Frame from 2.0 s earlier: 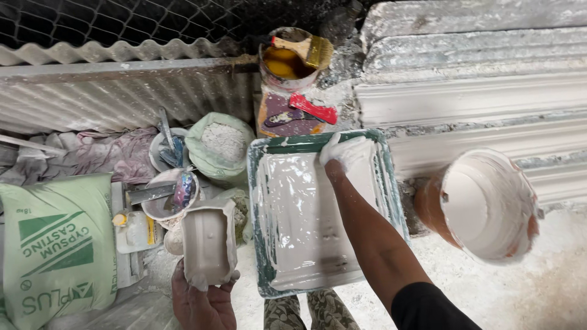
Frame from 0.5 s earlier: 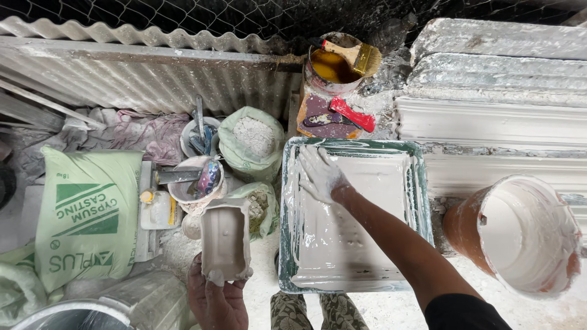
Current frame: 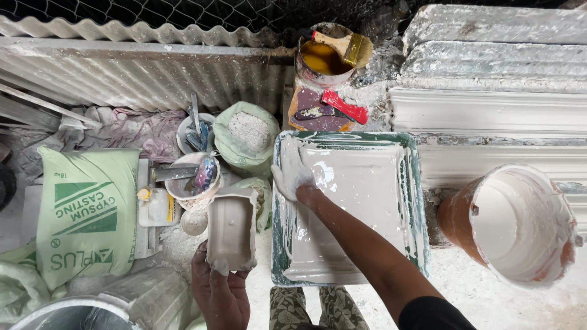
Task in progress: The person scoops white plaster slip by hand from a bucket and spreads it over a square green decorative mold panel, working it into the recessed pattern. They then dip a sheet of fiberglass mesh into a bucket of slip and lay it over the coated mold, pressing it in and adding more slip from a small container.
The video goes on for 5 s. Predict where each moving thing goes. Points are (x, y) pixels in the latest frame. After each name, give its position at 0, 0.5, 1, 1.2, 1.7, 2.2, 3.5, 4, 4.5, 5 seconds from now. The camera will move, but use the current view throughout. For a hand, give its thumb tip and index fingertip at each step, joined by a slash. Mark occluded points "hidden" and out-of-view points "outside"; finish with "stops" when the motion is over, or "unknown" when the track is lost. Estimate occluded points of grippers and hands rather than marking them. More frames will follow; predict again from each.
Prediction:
small rectangular plastic scoop container: (231, 230) (222, 239) (215, 247) (220, 248) (220, 305) outside (267, 313) (272, 312) (280, 305) (286, 303)
left hand: (218, 259)/(213, 240) (212, 269)/(203, 250) (206, 280)/(198, 263) (211, 281)/(201, 265) outside/(206, 329) outside outside outside outside/(261, 326) outside/(267, 324)
right hand: (273, 168)/(286, 142) (260, 213)/(266, 182) (269, 205)/(277, 175) (267, 245)/(279, 219) (266, 290)/(265, 247) (264, 265)/(272, 230) (356, 183)/(378, 160) (363, 198)/(380, 174) (380, 260)/(385, 231) (364, 266)/(362, 234)

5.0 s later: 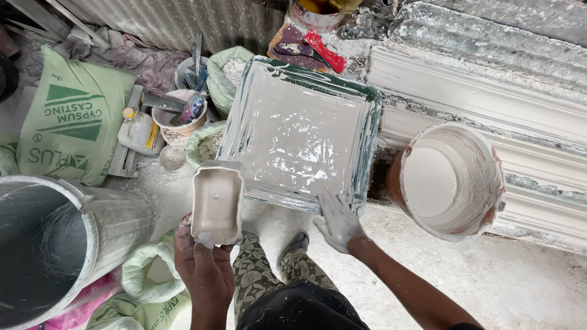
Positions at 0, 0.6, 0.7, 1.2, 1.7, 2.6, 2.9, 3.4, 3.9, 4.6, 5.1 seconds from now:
small rectangular plastic scoop container: (217, 204) (193, 211) (191, 211) (170, 223) (208, 190) (304, 116) (416, 155) (409, 186) (393, 174) (419, 153) (318, 109)
left hand: (201, 235)/(195, 216) (182, 247)/(176, 225) (178, 248)/(172, 225) (163, 258)/(152, 240) (196, 223)/(188, 204) (278, 134)/(279, 117) (392, 159)/(397, 133) (397, 182)/(410, 171) (382, 172)/(382, 164) (396, 155)/(400, 145) (293, 110)/(300, 101)
right hand: (314, 217)/(321, 189) (321, 164)/(316, 170) (310, 139)/(302, 155) (293, 78)/(293, 96) (315, 123)/(312, 122) (328, 163)/(325, 164) (368, 212)/(363, 216) (457, 260)/(452, 265) (453, 245)/(449, 249) (451, 218)/(447, 223) (378, 205)/(375, 212)

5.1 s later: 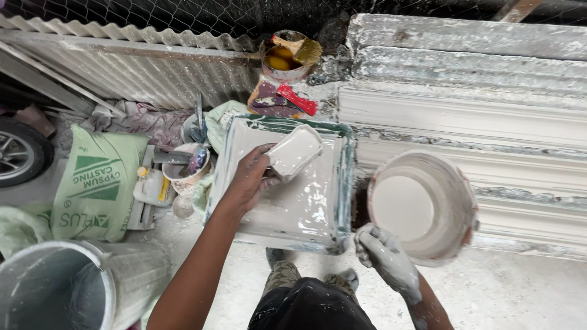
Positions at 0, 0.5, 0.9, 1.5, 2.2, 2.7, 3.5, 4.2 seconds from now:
small rectangular plastic scoop container: (293, 152) (245, 132) (244, 133) (259, 127) (303, 126) (328, 131) (325, 193) (272, 216)
left hand: (269, 157)/(277, 147) (228, 137)/(231, 129) (228, 137)/(228, 127) (242, 130)/(242, 117) (289, 130)/(290, 114) (319, 139)/(319, 121) (319, 204)/(322, 186) (275, 237)/(268, 217)
right hand: (362, 234)/(361, 242) (318, 218)/(315, 226) (325, 215)/(322, 222) (326, 224)/(323, 229) (343, 239)/(337, 242) (346, 245)/(341, 249) (348, 255)/(341, 254) (338, 245)/(331, 243)

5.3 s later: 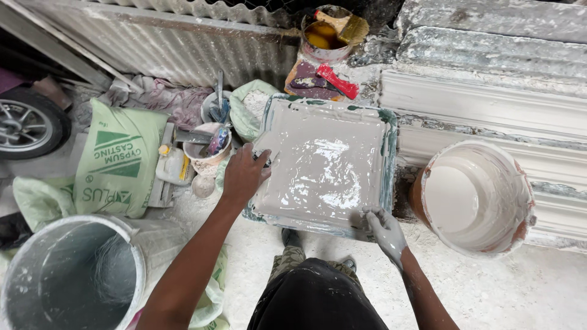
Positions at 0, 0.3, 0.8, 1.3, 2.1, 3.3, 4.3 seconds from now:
small rectangular plastic scoop container: (265, 149) (272, 139) (246, 163) (242, 170) (257, 164) (267, 162) (246, 173)
left hand: (269, 172)/(268, 151) (275, 167)/(270, 147) (246, 182)/(233, 166) (243, 190)/(231, 175) (253, 187)/(242, 168) (259, 187)/(248, 166) (239, 198)/(226, 179)
right hand: (369, 215)/(364, 212) (350, 214)/(352, 204) (301, 172)/(304, 146) (301, 153)/(303, 128) (316, 126)/(343, 109) (313, 127)/(330, 107) (328, 106)/(330, 96)

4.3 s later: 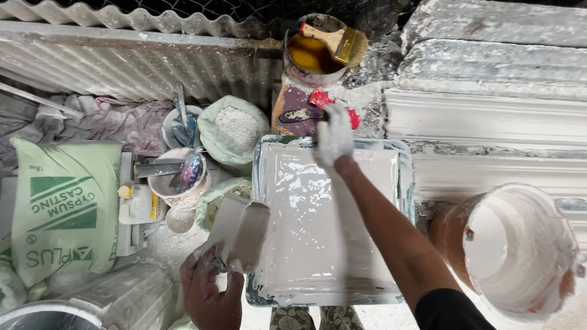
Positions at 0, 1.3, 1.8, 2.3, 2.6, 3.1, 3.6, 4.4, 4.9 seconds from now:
small rectangular plastic scoop container: (238, 233) (210, 245) (216, 241) (198, 247) (180, 261) (176, 289) outside outside outside
left hand: (235, 267)/(215, 248) (210, 278)/(186, 266) (216, 273)/(194, 259) (197, 280)/(173, 270) (180, 298)/(155, 288) (180, 324)/(151, 321) outside outside outside
right hand: (321, 130)/(322, 117) (257, 125)/(259, 103) (281, 116)/(285, 98) (233, 182)/(232, 158) (222, 264)/(213, 234) (239, 193)/(227, 169) (226, 291)/(218, 272) (282, 226)/(272, 224) (281, 237)/(270, 231)

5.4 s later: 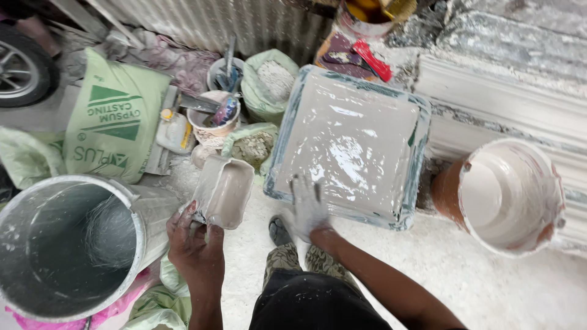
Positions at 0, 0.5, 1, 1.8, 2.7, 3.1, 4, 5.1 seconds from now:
small rectangular plastic scoop container: (224, 192) (261, 169) (268, 167) (271, 164) (253, 173) (252, 170) (264, 172) (253, 169)
left hand: (217, 224)/(197, 204) (246, 198)/(234, 173) (251, 196)/(242, 170) (254, 192)/(246, 165) (238, 201)/(227, 177) (239, 199)/(227, 176) (249, 199)/(239, 173) (240, 198)/(227, 175)
right hand: (282, 209)/(297, 180) (368, 217)/(386, 195) (369, 236)/(386, 213) (359, 202)/(369, 179) (312, 213)/(307, 185) (329, 198)/(337, 178) (390, 147)/(420, 132) (457, 77)/(437, 93)

